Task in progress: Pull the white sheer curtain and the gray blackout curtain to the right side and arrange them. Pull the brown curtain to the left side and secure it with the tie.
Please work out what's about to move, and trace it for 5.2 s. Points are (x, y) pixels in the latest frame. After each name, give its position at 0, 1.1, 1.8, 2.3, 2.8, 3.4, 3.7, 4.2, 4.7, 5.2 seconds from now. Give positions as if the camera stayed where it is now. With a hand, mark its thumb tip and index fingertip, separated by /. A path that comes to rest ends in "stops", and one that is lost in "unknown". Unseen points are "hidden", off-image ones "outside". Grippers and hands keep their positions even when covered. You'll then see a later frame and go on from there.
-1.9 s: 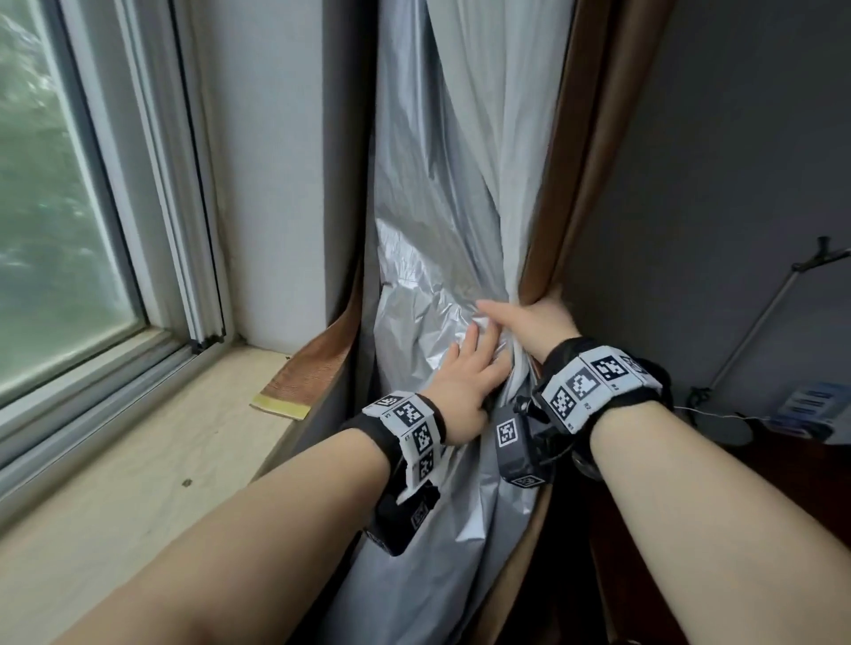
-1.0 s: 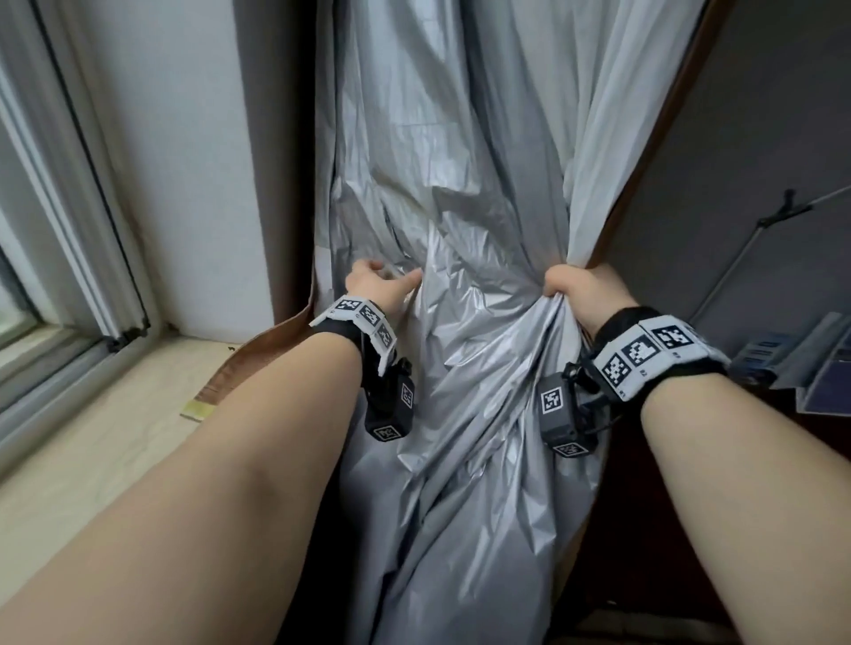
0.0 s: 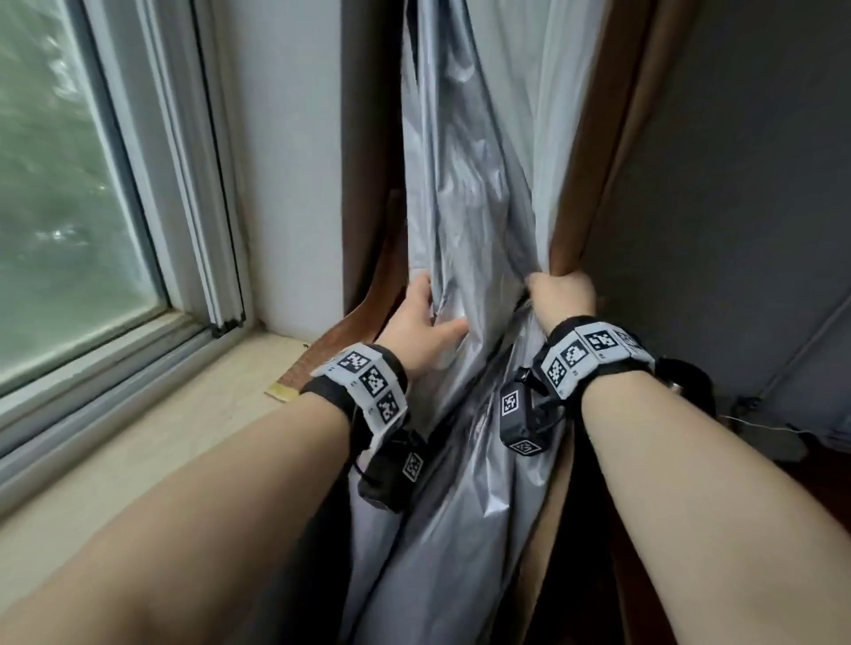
brown curtain: (585, 186) (649, 180) (515, 245) (438, 263) (466, 255) (480, 284) (513, 275) (499, 271) (461, 282) (467, 254)
gray blackout curtain: (472, 319) (503, 337) (381, 520) (308, 498) (339, 590) (384, 633) outside outside (361, 612) (364, 598)
white sheer curtain: (539, 106) (590, 109) (380, 79) (259, 44) (268, 40) (231, 18) outside (225, 7) (201, 36) outside
left hand: (468, 315)/(450, 288) (483, 282)/(458, 251) (489, 275)/(421, 246) (371, 268)/(355, 242) (457, 278)/(406, 252) (413, 300)/(377, 270) (460, 311)/(415, 284) (448, 289)/(424, 261) (387, 292)/(343, 264) (387, 288)/(347, 265)
right hand: (530, 277)/(532, 282) (552, 303)/(552, 303) (407, 404)/(404, 329) (479, 292)/(493, 271) (417, 372)/(373, 334) (546, 306)/(538, 292) (491, 375)/(473, 361) (430, 398)/(385, 327) (515, 278)/(551, 235) (459, 326)/(447, 343)

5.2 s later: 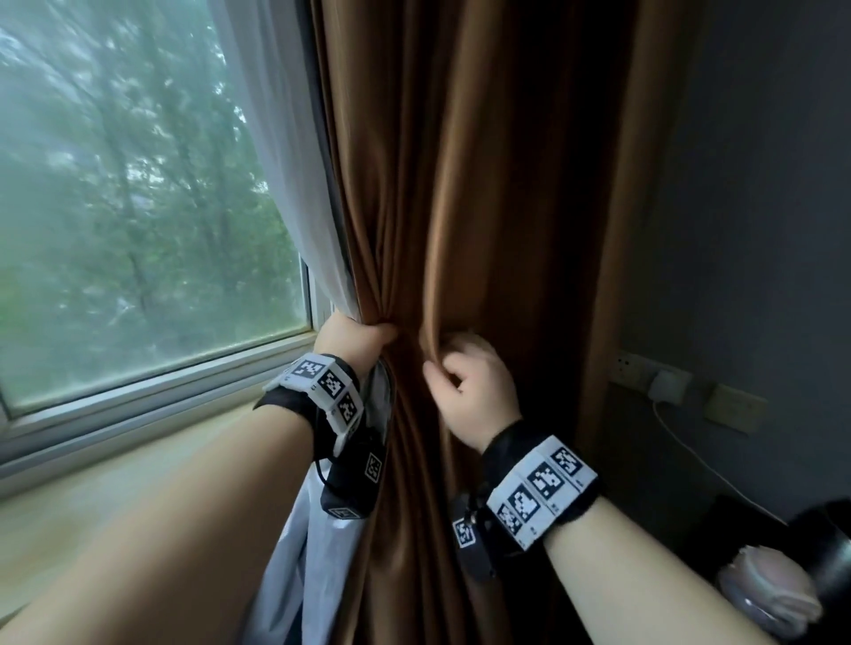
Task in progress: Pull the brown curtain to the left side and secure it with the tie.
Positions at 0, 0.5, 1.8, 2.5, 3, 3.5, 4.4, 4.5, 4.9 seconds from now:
brown curtain: (465, 306) (474, 310) (457, 305) (447, 317) (459, 308) (470, 313) (467, 322) (469, 321) (460, 316)
gray blackout curtain: (312, 552) (304, 561) (316, 533) (300, 526) (307, 507) (317, 524) (301, 539) (303, 534) (338, 513)
white sheer curtain: (286, 153) (296, 169) (291, 172) (264, 171) (263, 158) (279, 151) (269, 175) (275, 179) (308, 181)
left hand: (398, 324)/(381, 305) (432, 312)/(402, 296) (401, 318)/(376, 297) (367, 316)/(343, 300) (362, 309)/(333, 294) (378, 318)/(341, 295) (371, 319)/(339, 303) (369, 317)/(332, 298) (384, 309)/(341, 285)
right hand: (429, 358)/(430, 374) (407, 408)/(385, 356) (419, 369)/(417, 375) (512, 333)/(532, 303) (595, 307)/(590, 326) (491, 353)/(502, 339) (544, 334)/(580, 323) (570, 321)/(631, 322) (491, 324)/(496, 330)

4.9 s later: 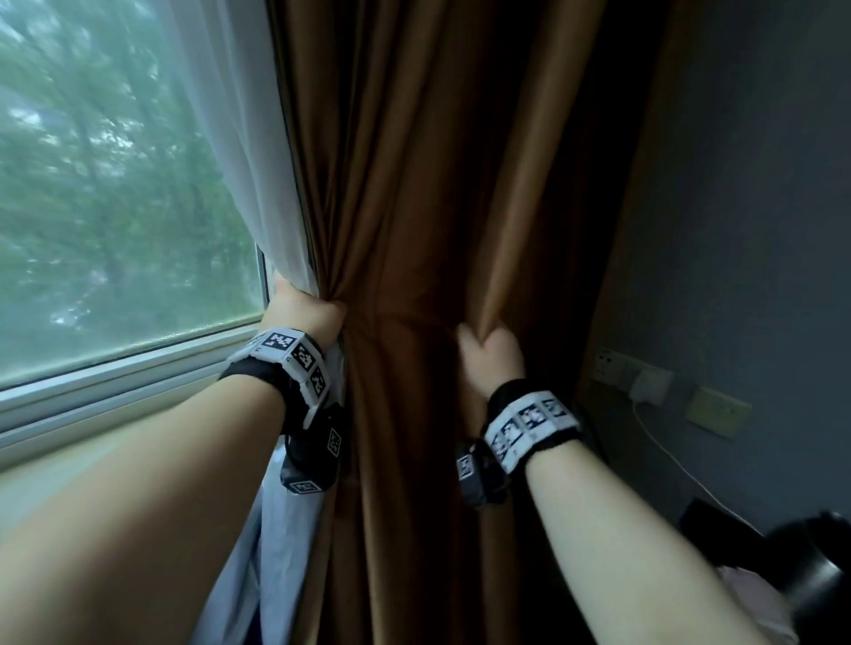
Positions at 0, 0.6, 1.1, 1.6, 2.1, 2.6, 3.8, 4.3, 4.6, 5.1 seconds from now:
brown curtain: (425, 313) (439, 303) (453, 304) (420, 296) (424, 291) (411, 306) (446, 319) (438, 307) (421, 305) (410, 291)
gray blackout curtain: (273, 539) (252, 551) (273, 524) (284, 506) (263, 542) (248, 546) (293, 538) (276, 589) (260, 562) (256, 539)
white sheer curtain: (242, 146) (263, 159) (255, 171) (263, 152) (265, 151) (251, 149) (301, 163) (290, 146) (249, 135) (248, 121)
left hand: (337, 302)/(289, 273) (383, 295)/(307, 273) (330, 297)/(283, 271) (342, 296)/(299, 267) (392, 285)/(323, 273) (353, 317)/(318, 283) (373, 305)/(331, 278) (427, 294)/(380, 286) (366, 310)/(326, 285) (359, 317)/(327, 293)
right hand: (460, 323)/(467, 328) (338, 386)/(336, 364) (555, 304)/(631, 304) (451, 339)/(452, 327) (340, 367)/(339, 352) (439, 331)/(451, 328) (509, 346)/(506, 345) (367, 384)/(367, 334) (440, 366)/(436, 348) (495, 317)/(509, 305)

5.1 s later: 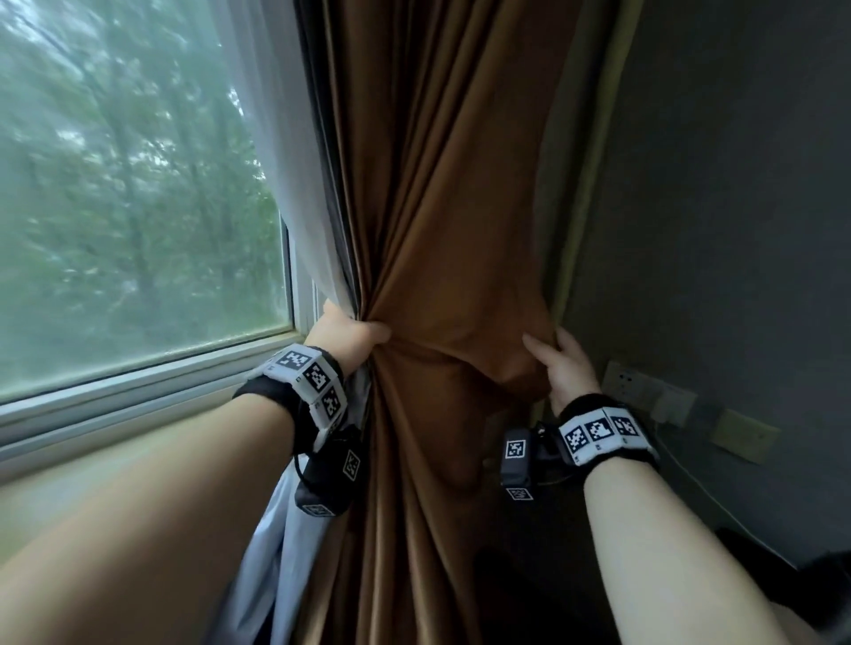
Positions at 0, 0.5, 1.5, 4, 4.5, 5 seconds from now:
brown curtain: (432, 306) (420, 302) (429, 287) (423, 245) (431, 244) (438, 244)
gray blackout curtain: (279, 545) (281, 565) (277, 545) (304, 459) (307, 448) (311, 438)
white sheer curtain: (286, 146) (295, 152) (309, 164) (299, 155) (309, 155) (317, 155)
brown curtain tie: (512, 366) (441, 324) (470, 328) (451, 302) (457, 302) (462, 303)
left hand: (383, 331)/(352, 306) (389, 330)/(359, 306) (399, 317)/(384, 306) (406, 318)/(417, 288) unknown
right hand: (516, 333)/(529, 321) (435, 376)/(434, 327) (529, 322)/(512, 329) unknown

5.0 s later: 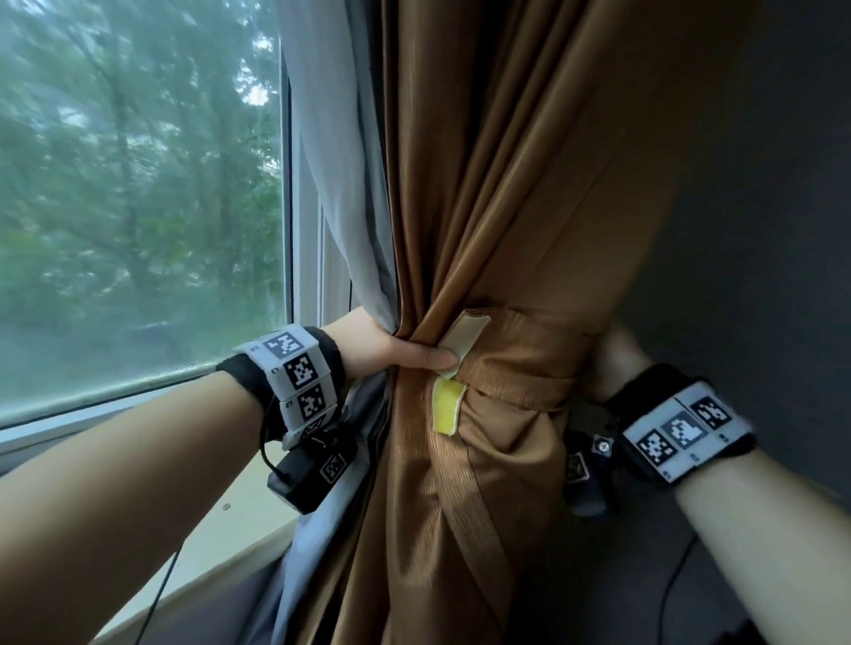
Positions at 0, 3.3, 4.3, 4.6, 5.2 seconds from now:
brown curtain: (485, 279) (445, 406) (483, 266) (491, 278) (476, 340)
gray blackout curtain: (312, 545) (277, 597) (280, 604) (293, 614) (280, 634)
white sheer curtain: (339, 160) (354, 120) (352, 121) (365, 137) (370, 169)
brown curtain tie: (512, 356) (423, 331) (454, 331) (457, 321) (455, 330)
left hand: (463, 369)/(459, 309) (459, 339)/(452, 308) (467, 352)/(455, 316) (485, 366)/(471, 314) (472, 375)/(460, 340)
right hand: (566, 293)/(515, 300) (374, 286)/(365, 260) (468, 302)/(572, 176) (471, 325)/(595, 254) (450, 347)/(579, 271)

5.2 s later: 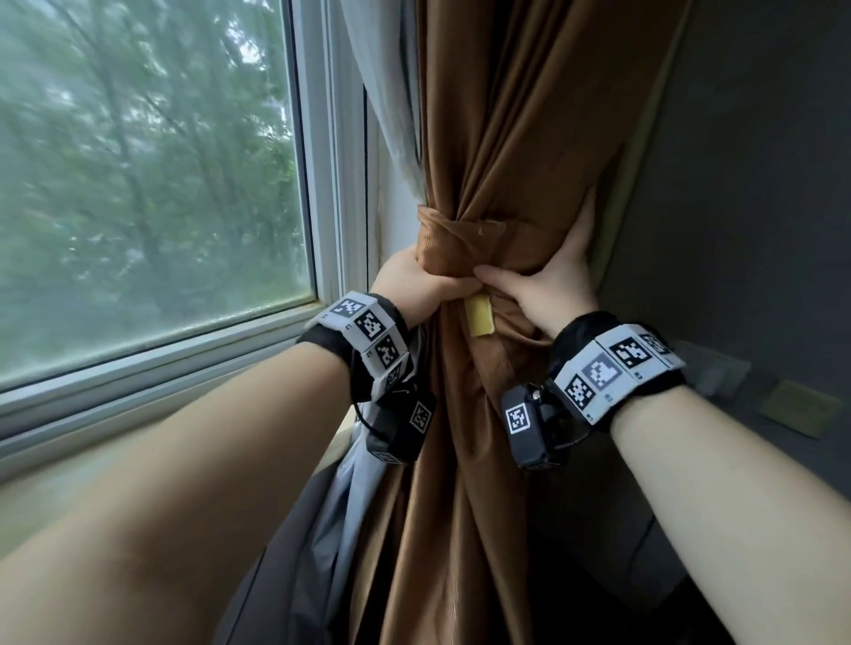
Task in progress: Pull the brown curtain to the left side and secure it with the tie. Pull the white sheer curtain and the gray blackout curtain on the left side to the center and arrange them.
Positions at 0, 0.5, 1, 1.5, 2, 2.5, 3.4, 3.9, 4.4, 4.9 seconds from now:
brown curtain: (492, 253) (498, 245) (502, 239) (503, 235) (510, 187) hidden hidden hidden hidden hidden
gray blackout curtain: (339, 512) (351, 494) (344, 502) (341, 520) outside hidden hidden hidden hidden hidden
white sheer curtain: (388, 93) (385, 68) (382, 70) (392, 42) outside hidden hidden hidden hidden hidden
left hand: (489, 285)/(476, 259) (506, 235)/(490, 219) (488, 264)/(481, 238) (473, 276)/(458, 277) (194, 325)/(128, 205) unknown
right hand: (468, 264)/(586, 188) (510, 240)/(541, 216) (513, 233)/(581, 221) (536, 245)/(582, 255) (249, 313)/(319, 175) unknown

